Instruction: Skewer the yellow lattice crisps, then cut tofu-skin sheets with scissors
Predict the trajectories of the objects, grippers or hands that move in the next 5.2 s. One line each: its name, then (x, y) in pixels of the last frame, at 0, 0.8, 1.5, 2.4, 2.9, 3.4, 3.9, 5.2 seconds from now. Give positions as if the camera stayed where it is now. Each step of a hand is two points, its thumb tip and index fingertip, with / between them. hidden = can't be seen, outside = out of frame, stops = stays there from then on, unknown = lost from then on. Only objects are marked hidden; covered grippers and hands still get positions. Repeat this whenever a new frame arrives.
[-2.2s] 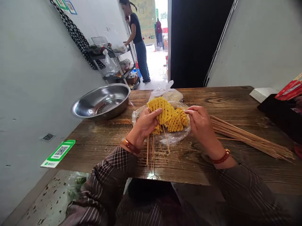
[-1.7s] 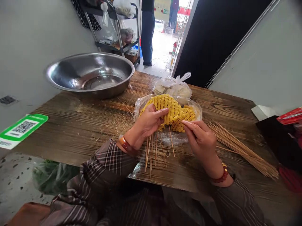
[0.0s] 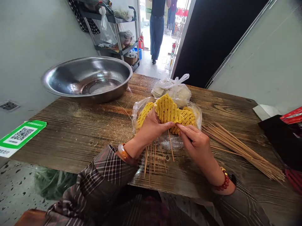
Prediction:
left hand: (175, 125)/(169, 108) (178, 125)/(170, 111) (179, 125)/(175, 114) (178, 126)/(171, 114) (176, 126)/(170, 116) (178, 125)/(173, 118) (176, 121)/(172, 113) (179, 125)/(175, 117)
right hand: (182, 133)/(173, 126) (182, 132)/(175, 127) (183, 133)/(176, 129) (182, 132)/(178, 132) (181, 131)/(178, 133) (181, 131)/(178, 133) (181, 133)/(176, 128) (181, 131)/(178, 132)

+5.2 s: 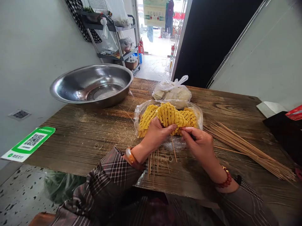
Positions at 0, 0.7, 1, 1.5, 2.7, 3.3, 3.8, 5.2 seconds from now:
left hand: (180, 126)/(176, 118) (174, 120)/(173, 115) (175, 121)/(174, 116) (177, 122)/(175, 117) (174, 120)/(173, 116) (174, 120)/(173, 116) (177, 123)/(176, 120) (174, 121)/(173, 116)

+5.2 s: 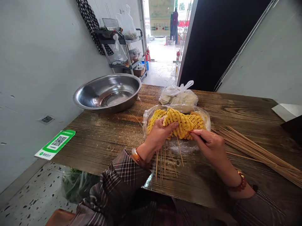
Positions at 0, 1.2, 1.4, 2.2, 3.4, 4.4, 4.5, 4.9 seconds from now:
yellow lattice crisp: (178, 121) (178, 122) (179, 123) (178, 122) (176, 123) (185, 115) (185, 116) (177, 114)
thin bamboo skewer: (191, 132) (190, 132) (190, 133) (190, 131) (188, 131) (195, 127) (194, 128) (189, 130)
left hand: (181, 124)/(180, 119) (180, 121)/(182, 119) (180, 122)/(183, 119) (175, 118)/(176, 117) (177, 119)/(178, 119) (160, 107)/(162, 106) (162, 108)/(163, 107) (180, 121)/(176, 114)
right hand: (192, 135)/(189, 135) (191, 134)/(190, 137) (190, 134)/(190, 138) (192, 135)/(187, 134) (190, 134)/(187, 134) (196, 130)/(192, 127) (195, 130)/(191, 128) (191, 134)/(186, 132)

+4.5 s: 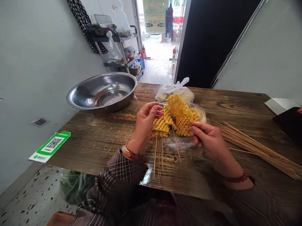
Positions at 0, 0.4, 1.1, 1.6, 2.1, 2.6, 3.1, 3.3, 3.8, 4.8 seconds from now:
yellow lattice crisp: (180, 112) (171, 112) (167, 114) (172, 115) (167, 119) (167, 118) (165, 114) (167, 116) (157, 114) (157, 114)
thin bamboo skewer: (189, 124) (184, 127) (180, 130) (186, 127) (177, 147) (177, 149) (164, 150) (174, 143) hidden hidden
left hand: (157, 106)/(159, 105) (175, 118)/(172, 111) (177, 119)/(171, 114) (148, 102)/(145, 99) (151, 111)/(149, 104) (146, 105)/(150, 108) (146, 104)/(149, 106) (153, 109)/(155, 101) (181, 127)/(185, 121) (177, 130)/(175, 131)
right hand: (191, 127)/(187, 124) (187, 130)/(182, 128) (182, 132)/(180, 131) (186, 130)/(182, 130) (176, 132)/(175, 131) (172, 137)/(172, 135) (161, 129)/(163, 129) (176, 126)/(175, 127) (229, 136)/(224, 135) (220, 135)/(217, 136)

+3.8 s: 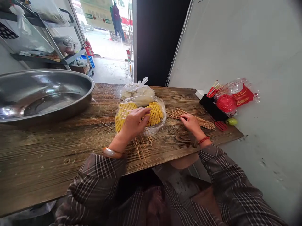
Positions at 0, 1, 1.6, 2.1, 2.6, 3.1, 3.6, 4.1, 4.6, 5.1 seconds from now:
yellow lattice crisp: (155, 114) (155, 114) (155, 114) (150, 116) (151, 108) (148, 109) (152, 106) (153, 105) (148, 115) (137, 107)
thin bamboo skewer: hidden (176, 116) (161, 110) (163, 106) (165, 98) (164, 113) (169, 108) (169, 99) (164, 105) (159, 111)
left hand: (149, 116)/(151, 112) (147, 122)/(146, 124) (140, 109)/(143, 108) (139, 110)/(142, 108) (131, 104)/(140, 106) (135, 110)/(136, 105) (138, 110)/(142, 104) (141, 112)/(139, 102) (141, 109)/(145, 109) (130, 107)/(131, 101)
right hand: (181, 118)/(179, 118) (176, 118)/(175, 119) (157, 113)/(158, 113) (152, 115)/(153, 114) (149, 104)/(152, 102) (147, 108)/(153, 105) (154, 101)/(157, 98) (151, 104)/(155, 98) (146, 106)/(143, 104) (159, 104)/(153, 108)

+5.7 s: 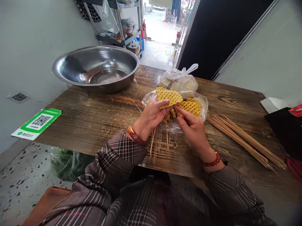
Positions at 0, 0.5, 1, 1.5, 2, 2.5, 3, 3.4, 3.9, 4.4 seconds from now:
yellow lattice crisp: (169, 98) (170, 98) (171, 98) (170, 97) (172, 95) (171, 95) (173, 96) (172, 95) (174, 97) (176, 96)
thin bamboo skewer: (174, 107) (175, 108) (174, 109) (174, 109) (176, 110) (177, 110) (179, 112) stops
left hand: (171, 102)/(169, 87) (173, 104)/(171, 88) (175, 104)/(172, 88) (178, 105)/(170, 89) (181, 106)/(170, 89) (180, 108)/(168, 86) (180, 110)/(168, 84) (181, 107)/(170, 85) (182, 110)/(172, 88) (183, 108)/(175, 91)
right hand: (178, 118)/(174, 108) (178, 117)/(173, 109) (178, 118)/(173, 109) (178, 117)/(173, 110) (178, 116)/(173, 112) (178, 116)/(175, 112) (179, 116)/(175, 113) (179, 116)/(174, 111) (180, 115)/(176, 115) unknown

